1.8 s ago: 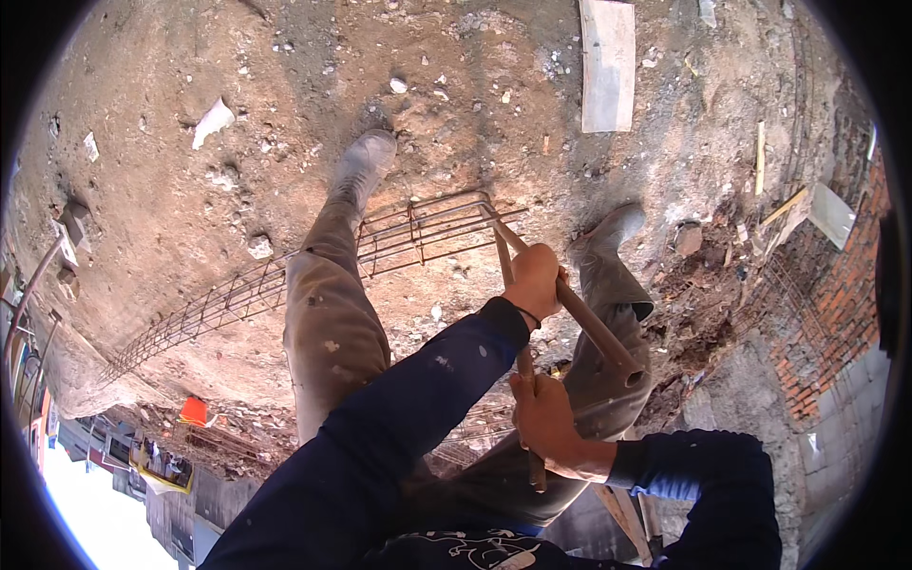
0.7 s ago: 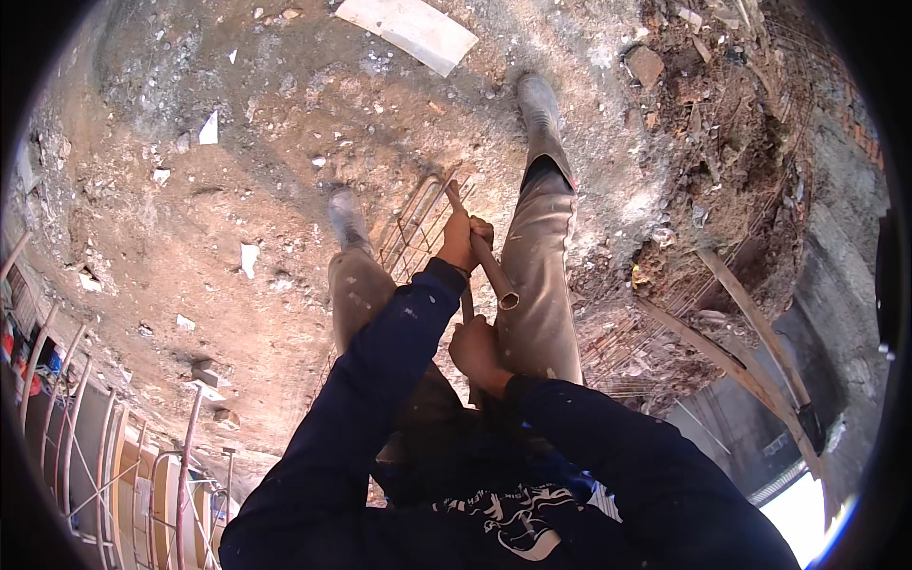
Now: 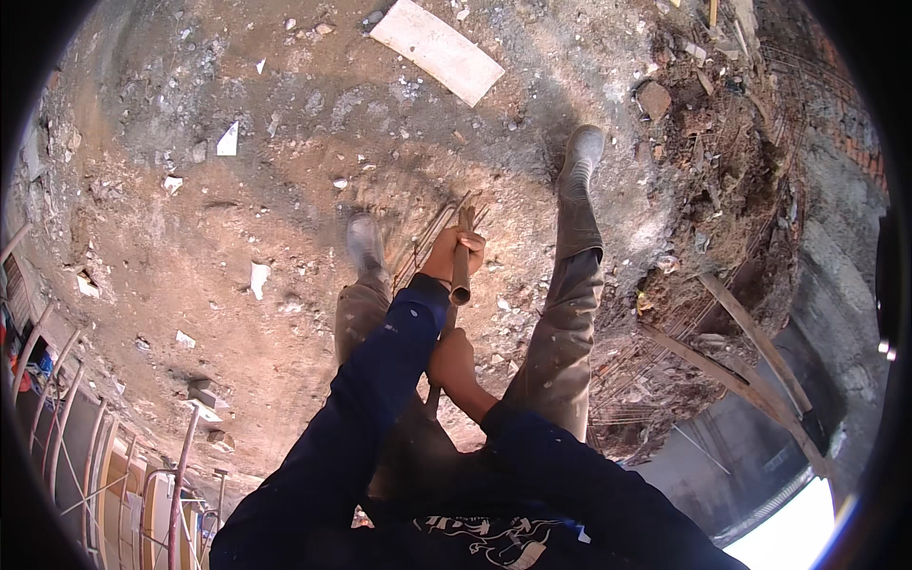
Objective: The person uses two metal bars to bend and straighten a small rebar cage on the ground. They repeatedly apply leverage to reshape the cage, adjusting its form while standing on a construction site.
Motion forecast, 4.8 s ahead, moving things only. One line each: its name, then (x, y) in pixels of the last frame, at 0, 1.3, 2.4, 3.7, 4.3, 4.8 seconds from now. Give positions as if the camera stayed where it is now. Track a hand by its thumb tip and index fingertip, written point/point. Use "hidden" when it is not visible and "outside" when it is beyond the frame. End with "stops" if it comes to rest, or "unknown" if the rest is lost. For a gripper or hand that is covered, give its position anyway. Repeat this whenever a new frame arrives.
rusty bending bar with flattened tip: (462, 254) (474, 295) (486, 323) (505, 308) stops
long round metal pipe: (449, 319) (593, 250) (592, 187) (569, 158) (563, 140) (560, 139)
left hand: (471, 228)/(466, 234) (467, 264)/(474, 278) (479, 284)/(491, 299) (492, 270)/(504, 283) (493, 268)/(506, 283) (497, 269)/(510, 279)
right hand: (434, 344)/(449, 345) (629, 297)/(633, 312) (658, 195)/(677, 195) (625, 121)/(635, 112) (595, 110)/(606, 98) (590, 110)/(602, 96)

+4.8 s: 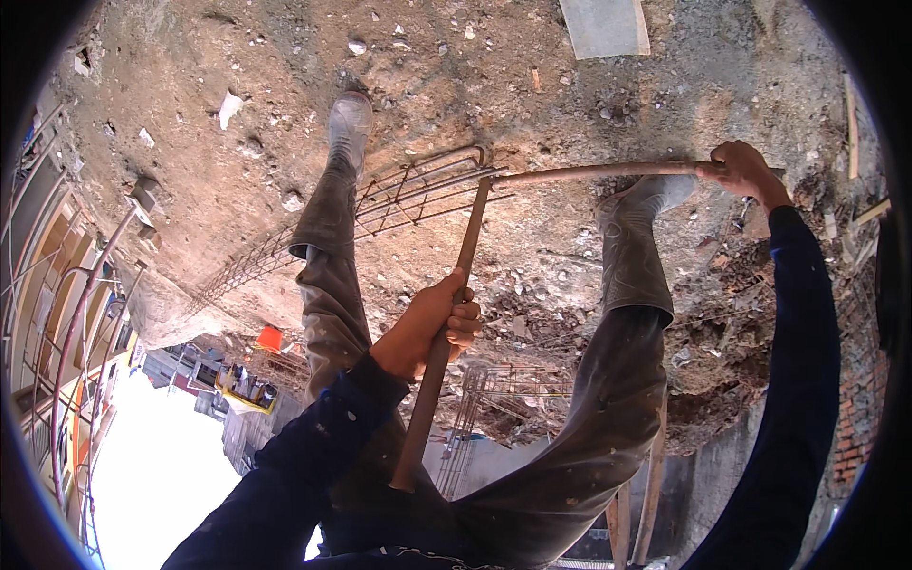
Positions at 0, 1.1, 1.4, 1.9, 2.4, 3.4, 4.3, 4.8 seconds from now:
rusty bending bar with flattened tip: (443, 328) (549, 327) (560, 319) (553, 323) (539, 335) (514, 324) (548, 311) (550, 308)
long round metal pipe: (644, 168) (644, 179) (655, 198) (641, 228) (645, 239) (481, 380) (563, 321) (565, 334)
left hand: (462, 271)/(468, 296) (530, 260)/(539, 285) (536, 257)/(547, 282) (528, 263)/(545, 293) (523, 266)/(534, 291) (503, 260)/(508, 287) (534, 259)/(543, 270) (534, 253)/(538, 264)
right hand: (701, 175)/(722, 172) (705, 187)/(731, 192) (705, 215)/(741, 220) (707, 257)/(725, 280) (715, 255)/(718, 292) (485, 410)/(482, 431) (592, 345)/(589, 386) (583, 360)/(579, 397)

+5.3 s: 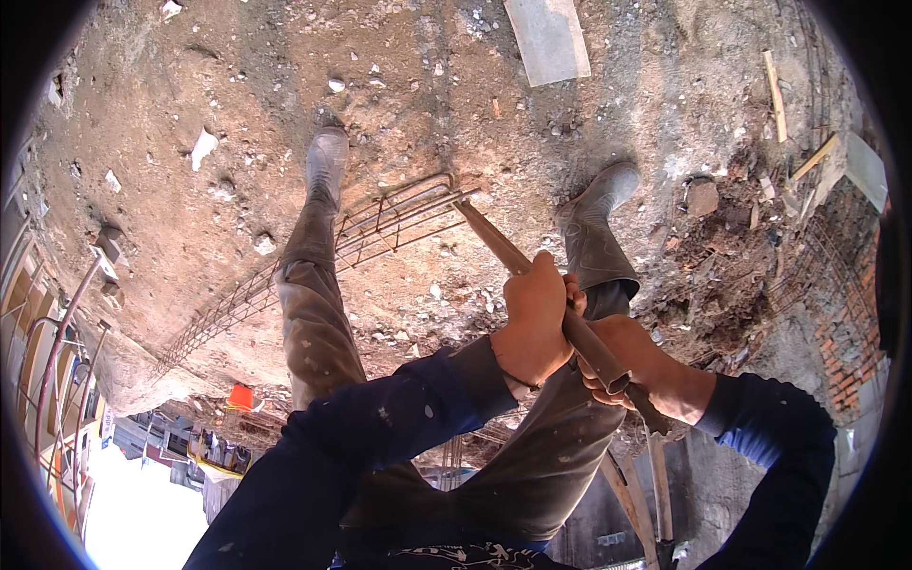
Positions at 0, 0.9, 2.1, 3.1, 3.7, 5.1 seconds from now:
rusty bending bar with flattened tip: (542, 292) (524, 299) (415, 324) (370, 357) (350, 377) (313, 223)
long round metal pipe: (513, 326) (393, 371) (440, 366) (537, 447) (528, 439) (541, 198)
long rebar cage: (271, 282) (271, 282) (271, 282) (271, 282) (271, 282) (341, 247)
left hand: (547, 258)/(555, 277) (549, 288)/(549, 288) (439, 311)/(429, 323) (385, 363)/(370, 373) (346, 396)/(351, 417) (326, 252)/(319, 262)
right hand: (578, 332)/(580, 364) (416, 387)/(415, 399) (366, 365)/(386, 356) (493, 450)/(486, 463) (473, 428)/(462, 442) (402, 201)/(410, 194)

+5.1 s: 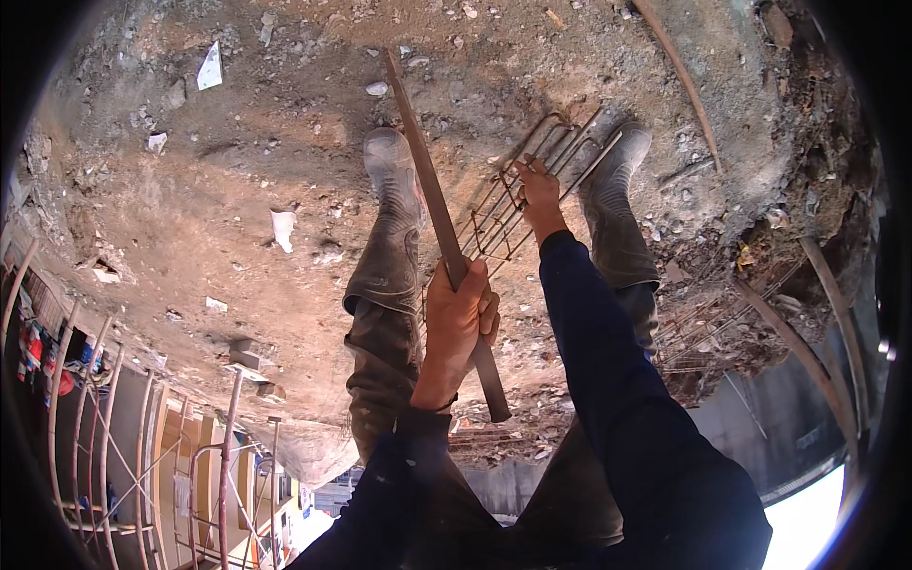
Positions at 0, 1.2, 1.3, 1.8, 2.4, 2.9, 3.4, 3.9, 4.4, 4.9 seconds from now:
rusty bending bar with flattened tip: (446, 235) (421, 215) (419, 214) (404, 221) (416, 222) (413, 221) (435, 217) (499, 266) (514, 272) (528, 275)
long rebar cage: (482, 245) (462, 239) (465, 249) (468, 265) (451, 262) (461, 264) (480, 249) (502, 242) (505, 253) (510, 253)
left hand: (479, 260)/(476, 276) (449, 239)/(447, 256) (448, 238)/(447, 256) (432, 241)/(429, 256) (437, 237)/(435, 257) (436, 235)/(435, 259) (459, 237)/(457, 259) (468, 301)/(516, 319) (495, 293)/(524, 320) (507, 288)/(532, 315)
right hand: (520, 166)/(522, 156) (467, 216)/(481, 221) (468, 197)/(482, 197) (484, 235)/(479, 259) (455, 184)/(472, 196) (471, 233)/(460, 217) (492, 225)/(485, 219) (516, 199)/(529, 190) (514, 175)/(504, 190) (506, 176)/(495, 193)

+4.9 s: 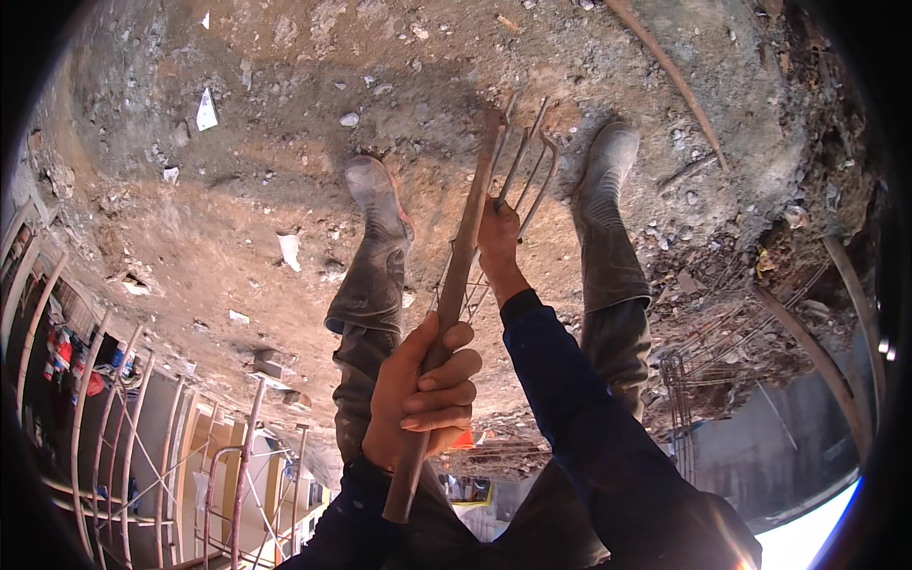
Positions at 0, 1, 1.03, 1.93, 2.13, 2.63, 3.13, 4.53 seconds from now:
rusty bending bar with flattened tip: (450, 302) (504, 270) (505, 271) (522, 265) (528, 254) (539, 256) (540, 259) (533, 254)
long round metal pipe: (671, 68) (669, 52) (667, 54) outside outside outside outside outside
long rebar cage: (477, 274) (372, 291) stops
left hand: (434, 315)/(447, 343) (475, 290)/(510, 312) (475, 290)/(511, 311) (521, 256)/(549, 287) (529, 258)/(560, 286) (538, 269)/(573, 288) stops
right hand: (485, 193)/(477, 211) (667, 105)/(682, 96) (668, 103)/(680, 94) (719, 32)/(746, 37) outside outside outside outside

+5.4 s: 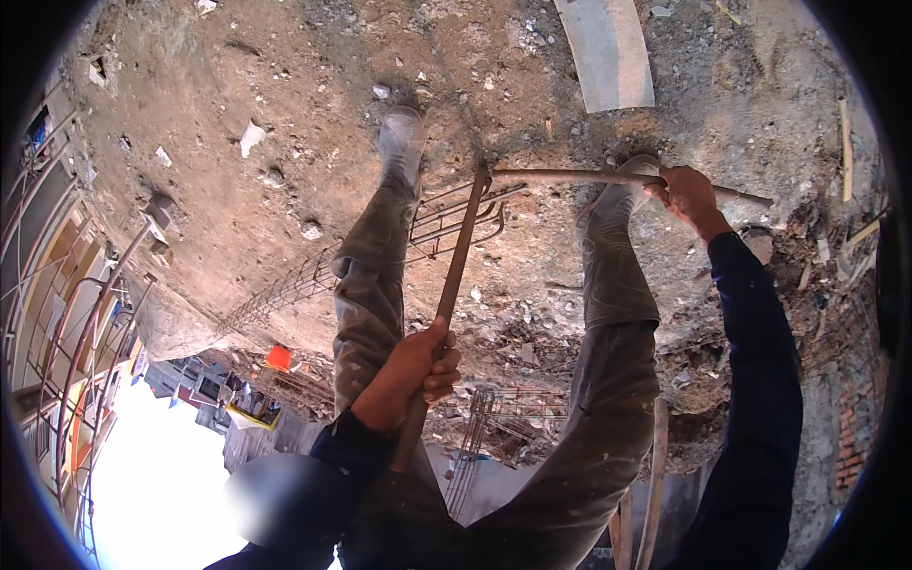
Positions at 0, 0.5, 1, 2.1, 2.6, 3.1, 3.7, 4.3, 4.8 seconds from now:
rusty bending bar with flattened tip: (443, 316) (451, 319) (466, 323) (477, 329) (461, 324) (472, 325) stops
long round metal pipe: (638, 178) (641, 162) (640, 165) (644, 177) (642, 155) (634, 140) (635, 140) (638, 164) (640, 153)
left hand: (444, 318)/(452, 346) (450, 330)/(457, 356) (472, 340)/(472, 370) (483, 352)/(482, 376) (467, 339)/(465, 366) (480, 348)/(477, 373) stops
right hand: (649, 190)/(662, 179) (646, 166)/(675, 162) (646, 170)/(672, 164) (644, 184)/(669, 179) (641, 163)/(668, 159) (642, 145)/(664, 132) (643, 147)/(662, 135) (645, 170)/(666, 159) (642, 163)/(663, 147)

